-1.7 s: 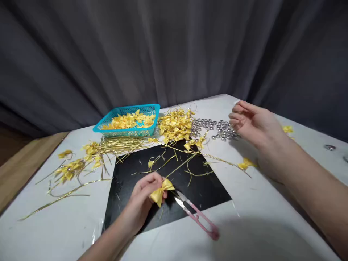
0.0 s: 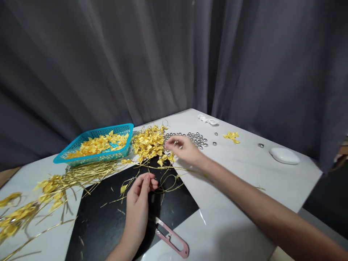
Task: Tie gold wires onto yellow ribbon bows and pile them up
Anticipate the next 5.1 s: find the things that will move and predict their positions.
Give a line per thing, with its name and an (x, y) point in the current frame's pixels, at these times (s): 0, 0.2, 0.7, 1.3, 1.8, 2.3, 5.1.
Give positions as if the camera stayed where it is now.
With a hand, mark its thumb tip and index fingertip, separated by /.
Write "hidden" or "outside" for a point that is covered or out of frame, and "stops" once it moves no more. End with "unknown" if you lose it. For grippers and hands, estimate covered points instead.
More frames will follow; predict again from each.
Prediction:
yellow ribbon bow: (137, 210) (137, 210) (137, 210) (137, 210) (137, 210) (137, 210) (156, 187)
silver bead: hidden hidden (167, 148) (154, 174) (148, 184) (146, 183) (163, 187)
needle with yellow thread: (152, 178) (150, 180) (149, 188) (149, 188) (149, 186) (146, 183) hidden
left hand: (153, 175)/(155, 178) (152, 180)/(155, 182) (151, 184)/(156, 195) (146, 188)/(154, 194) (147, 189)/(152, 199) (145, 188)/(152, 195) (161, 184)/(161, 181)
right hand: (165, 147)/(165, 148) (184, 146)/(181, 144) (165, 149)/(164, 145) (154, 180)/(153, 172) (151, 188)/(143, 182) (149, 183)/(143, 181) unknown

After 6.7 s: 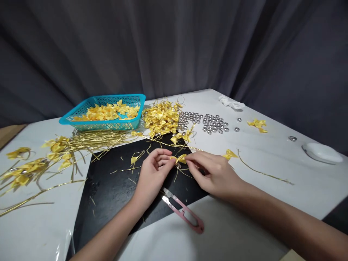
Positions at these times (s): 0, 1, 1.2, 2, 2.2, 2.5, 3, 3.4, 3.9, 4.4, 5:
needle with yellow thread: (185, 159) (184, 163) (185, 164) (185, 165) (184, 166) (184, 168) (183, 166) (183, 167) (183, 160) (178, 159) (176, 157)
left hand: (177, 159)/(172, 155) (177, 160)/(169, 160) (177, 160)/(168, 160) (182, 163)/(170, 159) (182, 163)/(170, 154) (184, 166)/(172, 155) (182, 165)/(170, 153) (178, 161)/(169, 157) (180, 164)/(171, 161) (181, 166)/(172, 163) (180, 168)/(168, 166)
right hand: (190, 162)/(185, 164) (190, 165)/(187, 171) (190, 165)/(187, 171) (190, 169)/(188, 176) (190, 169)/(188, 176) (190, 172)/(190, 180) (187, 169)/(186, 177) (187, 168)/(189, 178) (186, 160)/(185, 162) (178, 158)/(180, 160) (179, 157)/(179, 163)

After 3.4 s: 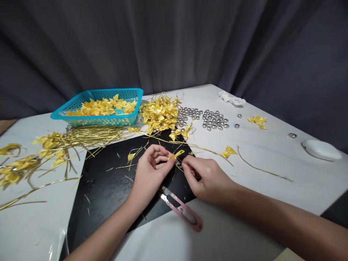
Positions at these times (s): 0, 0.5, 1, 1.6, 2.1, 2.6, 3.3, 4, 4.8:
yellow ribbon bow: (175, 156) (178, 157) (176, 161) (175, 162) (178, 168) (175, 159) (186, 172) (178, 156) (176, 156)
needle with yellow thread: (181, 164) (182, 157) (176, 156) (175, 154) (176, 155) (174, 150) (186, 137) (197, 116) (280, 8)
left hand: (176, 158)/(167, 154) (179, 161)/(169, 158) (180, 164)/(170, 160) (179, 166)/(166, 163) (178, 170)/(169, 173) (177, 161)/(175, 158) (178, 171)/(189, 177) (178, 156)/(177, 158) (175, 157)/(173, 159)
right hand: (185, 166)/(188, 175) (184, 157)/(184, 159) (176, 155)/(178, 157) (177, 154)/(178, 160) (178, 155)/(180, 161) (173, 149)/(175, 154) (186, 136)/(188, 139) (198, 112)/(201, 115) unknown

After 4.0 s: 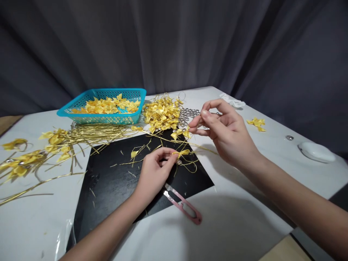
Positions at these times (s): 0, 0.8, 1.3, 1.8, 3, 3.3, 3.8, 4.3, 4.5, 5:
yellow ribbon bow: (180, 154) (178, 154) (178, 153) (177, 153) (176, 153) (174, 151) stops
silver bead: (179, 162) (178, 161) (178, 157) (177, 157) (177, 156) (177, 155) (176, 153) (175, 151) (175, 149) hidden
needle with yellow thread: (200, 116) (274, 25) (275, 58) (275, 83) (181, 159) (185, 148) (256, 51) (290, 74) (261, 52) (176, 167)
left hand: (179, 154)/(179, 155) (177, 155)/(175, 157) (176, 155)/(174, 157) (177, 154)/(173, 157) (175, 151)/(174, 156) (173, 149)/(172, 154) stops

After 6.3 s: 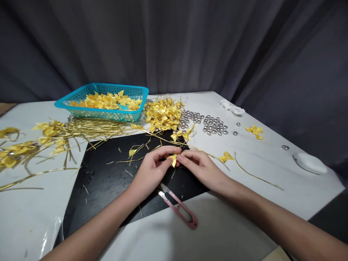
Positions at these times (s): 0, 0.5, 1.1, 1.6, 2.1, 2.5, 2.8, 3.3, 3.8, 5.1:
yellow ribbon bow: (173, 159) (173, 158) (172, 158) (177, 162) (180, 166) (179, 168) (179, 168) (185, 167) (185, 169) (178, 154)
silver bead: hidden hidden hidden (180, 165) (182, 169) (183, 170) (183, 171) (185, 172) (185, 173) (177, 156)
needle with yellow thread: (174, 172) (181, 163) (188, 155) (179, 151) (182, 153) (184, 155) (185, 149) (186, 142) (185, 146) (186, 149)
left hand: (177, 158)/(183, 152) (182, 159)/(183, 152) (180, 159)/(181, 154) (183, 166)/(186, 157) (186, 172)/(188, 162) (185, 172)/(189, 167) (185, 170)/(188, 167) (187, 166)/(190, 161) (187, 168)/(191, 168) (177, 152)/(174, 149)
right hand: (176, 157)/(178, 167) (177, 158)/(178, 167) (195, 139)/(191, 133) (182, 162)/(178, 166) (185, 165)/(186, 166) (186, 159)/(185, 163) (189, 149)/(186, 152) (189, 139)/(186, 145) (184, 142)/(185, 148) (183, 153)/(188, 160)

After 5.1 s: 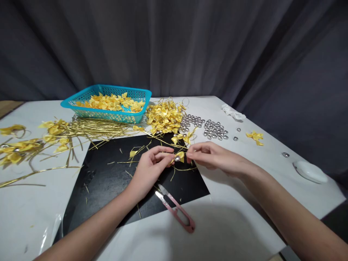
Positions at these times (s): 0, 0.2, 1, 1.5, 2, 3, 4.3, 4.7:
needle with yellow thread: (186, 153) (179, 169) (180, 170) (180, 170) (181, 169) (184, 151) (182, 151) (181, 151)
left hand: (177, 156)/(175, 152) (178, 155)/(172, 152) (177, 160)/(182, 152) (177, 159)/(179, 147) (178, 165)/(179, 148) (181, 168)/(182, 152) (182, 167)/(181, 151) (178, 161)/(179, 151)
right hand: (183, 156)/(188, 163) (173, 157)/(177, 169) (176, 154)/(177, 160) (178, 155)/(179, 161) (179, 160)/(181, 162) (176, 158)/(186, 166) (180, 159)/(182, 165) (175, 158)/(181, 163)

